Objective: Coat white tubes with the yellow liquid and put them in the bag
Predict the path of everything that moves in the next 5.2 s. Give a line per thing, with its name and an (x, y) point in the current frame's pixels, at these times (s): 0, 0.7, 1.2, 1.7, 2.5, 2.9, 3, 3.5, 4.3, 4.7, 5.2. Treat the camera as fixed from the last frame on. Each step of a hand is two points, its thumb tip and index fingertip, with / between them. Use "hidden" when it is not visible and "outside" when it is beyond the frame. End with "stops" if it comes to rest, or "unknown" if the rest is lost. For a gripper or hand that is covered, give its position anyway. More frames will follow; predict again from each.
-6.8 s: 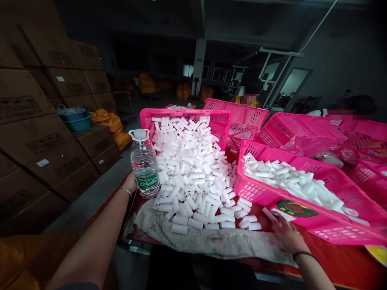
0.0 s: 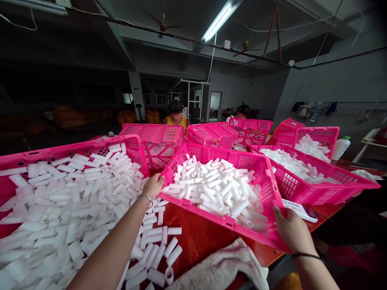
pink plastic basket with green label: (221, 192) (219, 186) (218, 178) (214, 178) (223, 187) (224, 189) (227, 190) (224, 188) (224, 190) (225, 188) (225, 186)
dirty white towel: (221, 270) (221, 270) (221, 270) (221, 270) outside outside outside outside stops
right hand: (275, 207)/(277, 214) (272, 213)/(274, 219) (262, 215)/(261, 213) (262, 220)/(262, 214) (252, 227)/(258, 223) (250, 230)/(257, 228) (249, 233)/(256, 231) (232, 241)/(234, 251) (240, 255)/(256, 245) (243, 251)/(262, 239) (247, 243)/(248, 251)

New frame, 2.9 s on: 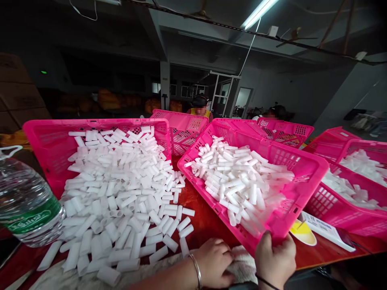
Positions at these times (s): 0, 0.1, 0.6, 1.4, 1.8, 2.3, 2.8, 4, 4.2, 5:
dirty white towel: (166, 267) (165, 269) (159, 282) stops
left hand: (237, 286)/(236, 262) (237, 278)/(235, 258) (235, 252)/(243, 233) (239, 257)/(250, 248) (239, 256)/(252, 246) (234, 265)/(247, 257) (235, 260)/(245, 241) (161, 265)/(165, 246) (169, 264)/(171, 237) (169, 234)/(176, 224)
right hand: (268, 229)/(276, 230) (267, 231)/(274, 233) (245, 234)/(246, 243) (251, 248)/(272, 244) (255, 247)/(280, 242) (260, 242)/(259, 250) (252, 255)/(257, 246) (225, 251)/(237, 233) (195, 258)/(199, 235) (175, 240)/(173, 223)

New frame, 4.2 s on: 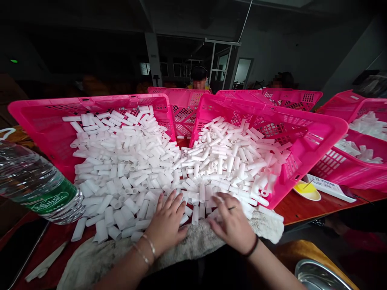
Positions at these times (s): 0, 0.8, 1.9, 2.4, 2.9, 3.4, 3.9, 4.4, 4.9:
left hand: (188, 226)/(186, 205) (184, 203)/(188, 195) (181, 197)/(181, 180) (180, 219)/(187, 212) (180, 208)/(185, 207) (151, 166)/(156, 165) (180, 215)/(182, 199) (172, 234)/(177, 214) (177, 217)/(181, 210)
right hand: (211, 218)/(213, 199) (190, 207)/(186, 194) (199, 163)/(204, 149) (183, 201)/(179, 190) (182, 191)/(180, 188) (220, 147)/(219, 143) (187, 220)/(180, 197) (186, 204)/(181, 200) (207, 157)/(205, 154)

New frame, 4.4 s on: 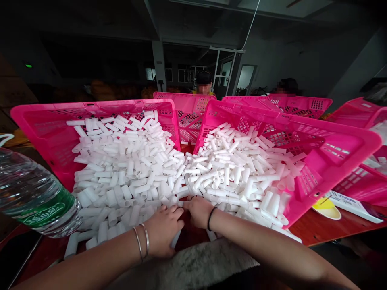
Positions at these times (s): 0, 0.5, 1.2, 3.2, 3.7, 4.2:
small bowl with yellow sponge: (327, 208) (327, 208) (327, 208) hidden hidden (234, 240)
left hand: (176, 255)/(182, 230) (181, 234)/(186, 225) (185, 224)/(192, 225) unknown
right hand: (191, 218)/(186, 213) (215, 166)/(212, 163) (201, 226)/(197, 223) unknown

